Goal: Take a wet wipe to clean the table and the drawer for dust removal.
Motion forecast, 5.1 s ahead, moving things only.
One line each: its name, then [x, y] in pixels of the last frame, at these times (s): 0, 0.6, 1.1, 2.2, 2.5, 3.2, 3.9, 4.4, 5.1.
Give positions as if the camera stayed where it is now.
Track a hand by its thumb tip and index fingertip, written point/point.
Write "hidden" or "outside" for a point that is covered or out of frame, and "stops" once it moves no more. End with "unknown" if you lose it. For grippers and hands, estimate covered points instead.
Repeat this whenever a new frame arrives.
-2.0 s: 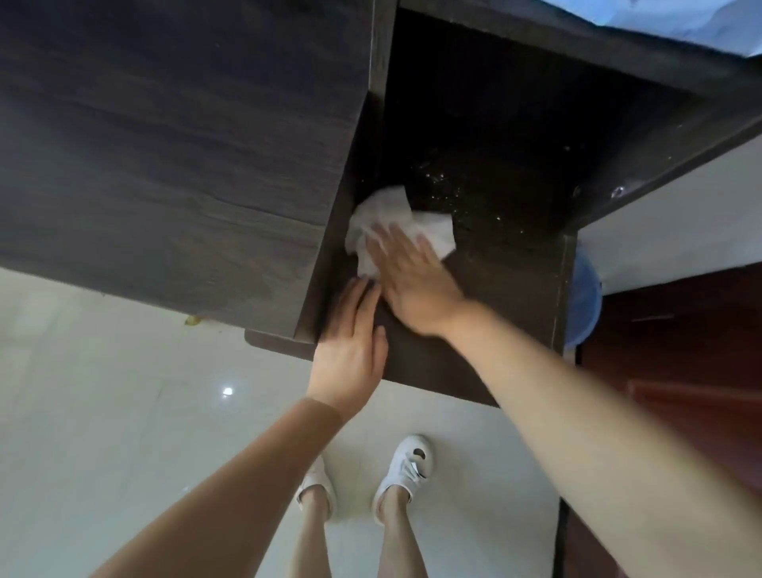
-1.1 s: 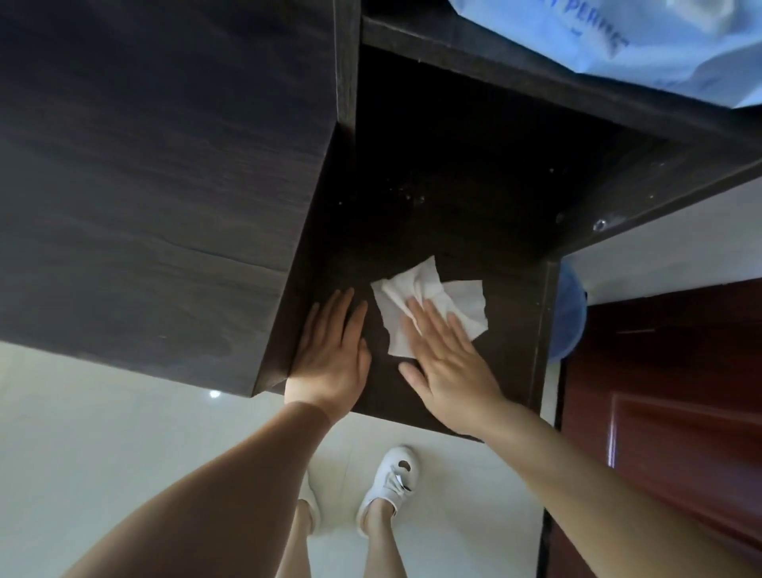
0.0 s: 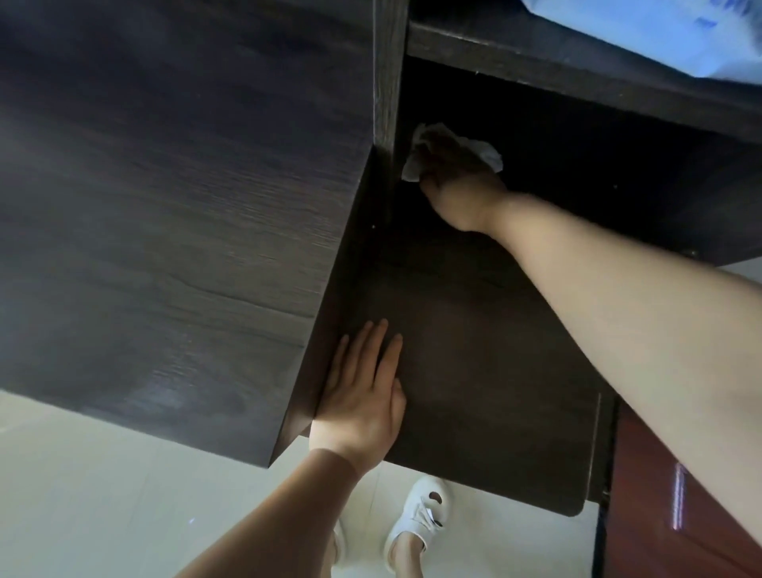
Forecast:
white wet wipe: [448, 148] [412, 251] [473, 157] [567, 342] [479, 377] [348, 417] [410, 436] [399, 363] outside
left hand: [392, 374]/[390, 334] [392, 377]/[390, 332] [394, 376]/[391, 333] [395, 377]/[386, 334] [385, 407]/[388, 361] [230, 453]/[245, 396] [235, 480]/[269, 433] [346, 456]/[367, 412] outside
right hand: [428, 171]/[423, 141] [391, 306]/[370, 267] [445, 193]/[442, 155] [521, 385]/[540, 339] [419, 421]/[446, 368] [307, 468]/[315, 426] [366, 495]/[376, 441] [407, 413]/[380, 372] outside

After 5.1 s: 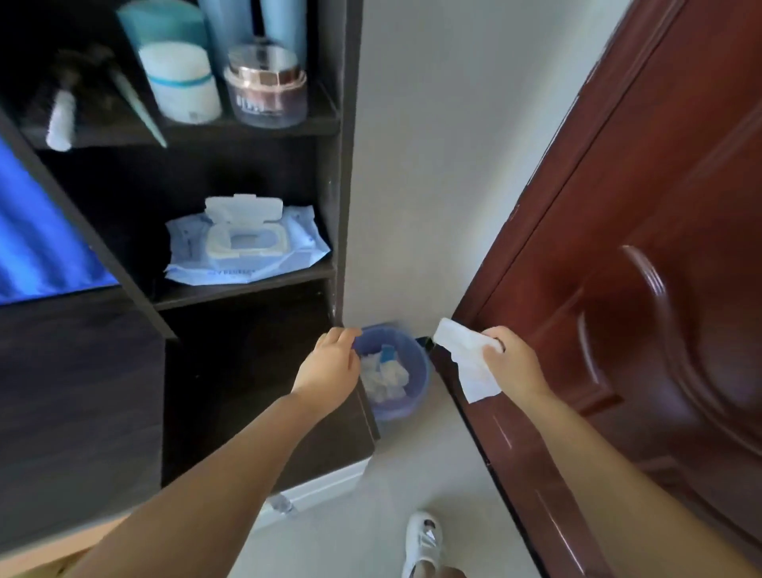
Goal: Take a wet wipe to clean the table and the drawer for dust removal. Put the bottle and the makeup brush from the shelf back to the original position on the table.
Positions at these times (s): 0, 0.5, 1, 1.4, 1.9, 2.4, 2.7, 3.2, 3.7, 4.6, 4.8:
white wet wipe: [470, 356] [487, 297] [399, 344] [393, 372] [393, 372] [393, 372] hidden hidden hidden hidden hidden
small white jar with a blue stripe: [182, 83] [182, 83] [182, 83] [182, 83] [182, 83] [182, 83] [182, 83] [184, 73] [112, 60] [25, 333] [34, 339]
clear jar with a rose-gold lid: [267, 86] [267, 86] [267, 86] [267, 86] [267, 86] [267, 86] [267, 86] [268, 87] [241, 57] [99, 316] [114, 320]
left hand: [351, 347]/[358, 325] [425, 303]/[422, 289] [405, 394]/[401, 383] [398, 427]/[392, 411] [427, 315]/[407, 308] [338, 310]/[299, 281] [203, 241]/[166, 181] [202, 75]/[142, 42] [170, 83]/[80, 2] [35, 338]/[3, 316] [44, 347]/[10, 319]
right hand: [488, 345]/[476, 344] [507, 281]/[492, 280] [408, 351]/[404, 346] [393, 372]/[387, 362] [436, 300]/[428, 281] [373, 283]/[353, 247] [293, 188]/[281, 140] [232, 106]/[295, 51] [199, 83]/[249, 1] [59, 333]/[101, 300] [81, 342]/[127, 297]

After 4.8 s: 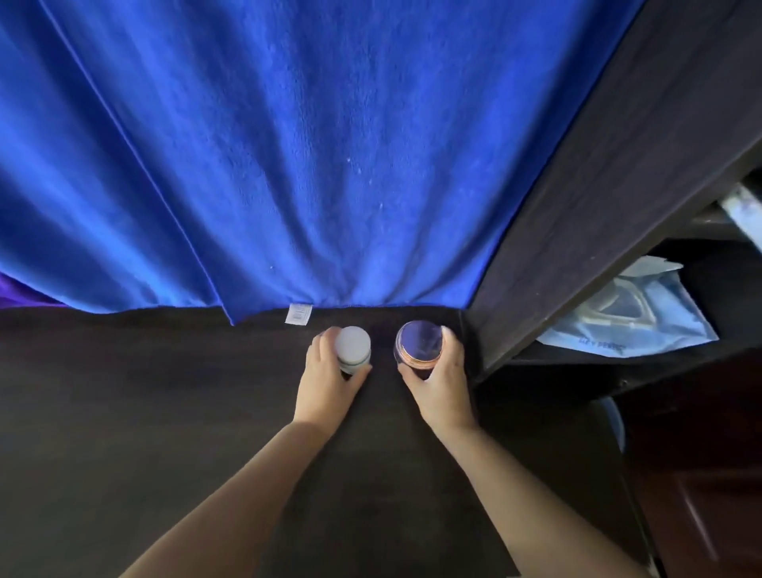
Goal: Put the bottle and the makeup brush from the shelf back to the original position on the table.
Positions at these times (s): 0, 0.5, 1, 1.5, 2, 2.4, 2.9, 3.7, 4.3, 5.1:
teal jar: outside outside outside outside [402, 409] [305, 375] hidden hidden [308, 369] [308, 369]
small square bottle with a black cap: hidden outside outside outside [539, 422] [383, 384] stops
makeup brush with a white handle: [741, 209] [741, 209] [741, 209] [741, 209] [741, 209] [741, 209] [741, 209] [673, 248] [616, 282] [217, 382]
makeup brush with a green handle: outside outside outside outside outside outside outside outside outside [237, 391]
left hand: [369, 366]/[341, 327] [552, 317]/[542, 244] outside outside [439, 435]/[392, 359] [327, 392]/[290, 347] [368, 328]/[336, 279] [720, 157]/[694, 124] [652, 247]/[634, 283] [215, 359]/[202, 376]
right hand: [397, 367]/[440, 326] [703, 370]/[661, 330] outside outside [511, 443]/[530, 407] [369, 391]/[385, 375] [431, 372]/[447, 336] outside outside [231, 378]/[246, 380]

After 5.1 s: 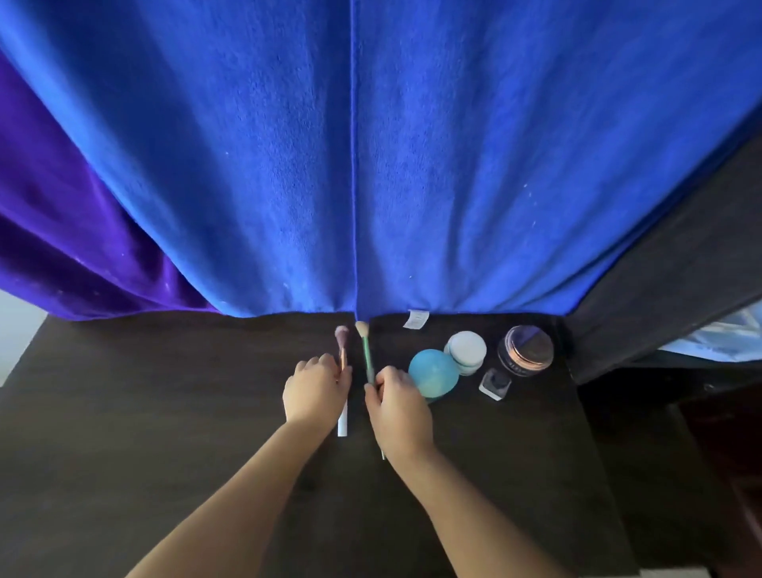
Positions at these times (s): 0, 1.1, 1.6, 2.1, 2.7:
tall light blue capped bottle: outside outside outside outside [406, 272]
light blue pump bottle: outside outside outside outside [627, 311]
left hand: [344, 360]/[331, 375] outside outside outside [424, 345]/[385, 260]
right hand: [367, 377]/[377, 379] outside outside outside [569, 363]/[678, 286]

